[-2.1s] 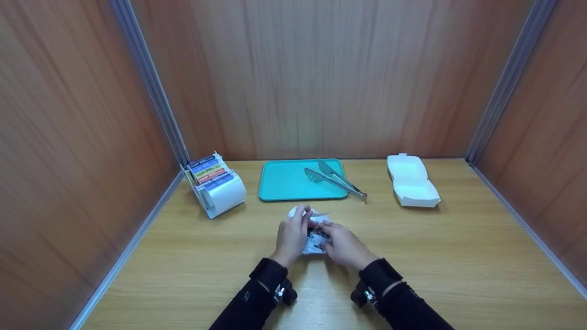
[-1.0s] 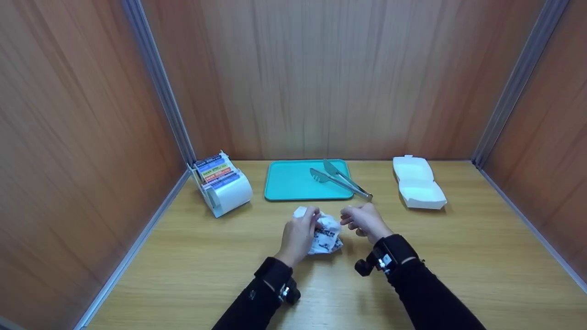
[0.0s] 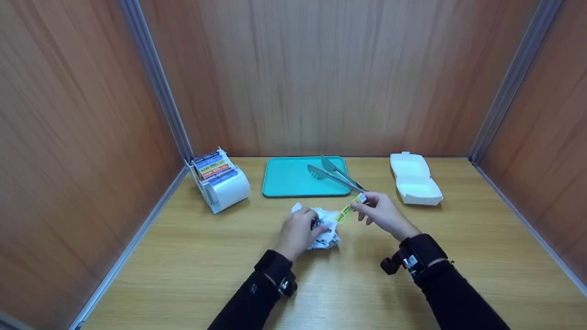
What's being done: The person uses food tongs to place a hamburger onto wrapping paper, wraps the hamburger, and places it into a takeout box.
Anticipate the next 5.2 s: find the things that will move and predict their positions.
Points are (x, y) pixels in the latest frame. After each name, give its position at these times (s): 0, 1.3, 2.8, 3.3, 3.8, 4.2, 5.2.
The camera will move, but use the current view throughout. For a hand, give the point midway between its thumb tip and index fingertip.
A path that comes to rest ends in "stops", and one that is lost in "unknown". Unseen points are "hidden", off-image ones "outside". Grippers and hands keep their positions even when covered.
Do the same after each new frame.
yellow sticker label: (350, 208) (340, 227) (337, 226) (335, 233) (335, 233) (335, 233) hidden
right hand: (348, 206) (335, 223) (329, 228) (332, 220) (330, 221) (329, 219) (317, 219)

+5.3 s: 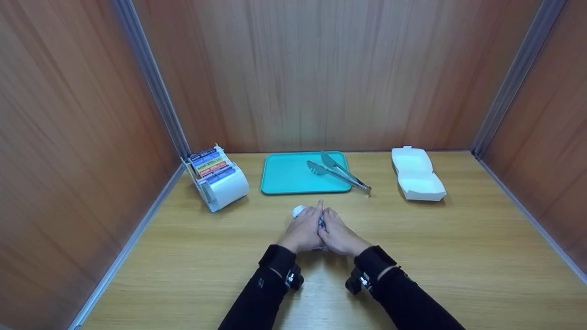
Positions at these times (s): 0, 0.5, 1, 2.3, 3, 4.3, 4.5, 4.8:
hamburger wrapped in printed paper: (316, 228) (316, 228) (320, 228) (318, 229) (300, 231) (278, 231) stops
yellow sticker label: hidden hidden (336, 226) (336, 229) (316, 231) (294, 230) stops
white clamshell takeout box: (417, 174) (417, 174) (417, 174) (419, 181) (426, 207) (337, 223) stops
left hand: (323, 221) (323, 214) (320, 216) (328, 226) (308, 227) (285, 228) stops
right hand: (318, 219) (325, 213) (384, 181) (409, 206) (393, 234) (318, 265) (319, 265) (314, 262)

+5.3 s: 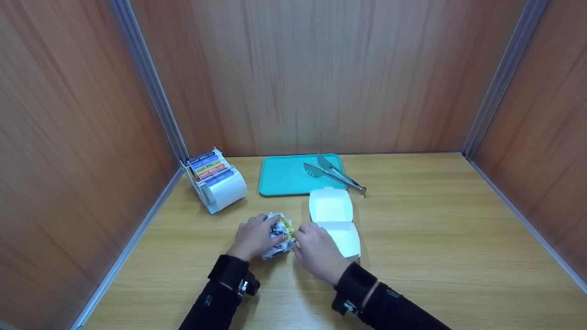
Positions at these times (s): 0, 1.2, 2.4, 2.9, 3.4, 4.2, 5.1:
hamburger wrapped in printed paper: (278, 236) (284, 224) (333, 244) stops
yellow sticker label: (288, 227) (291, 206) (339, 227) (340, 227) (333, 225) stops
left hand: (279, 226) (272, 215) (317, 234) (309, 225) (314, 237) (316, 245) (317, 242)
right hand: (288, 243) (286, 227) (342, 250) (350, 232) (343, 240) stops

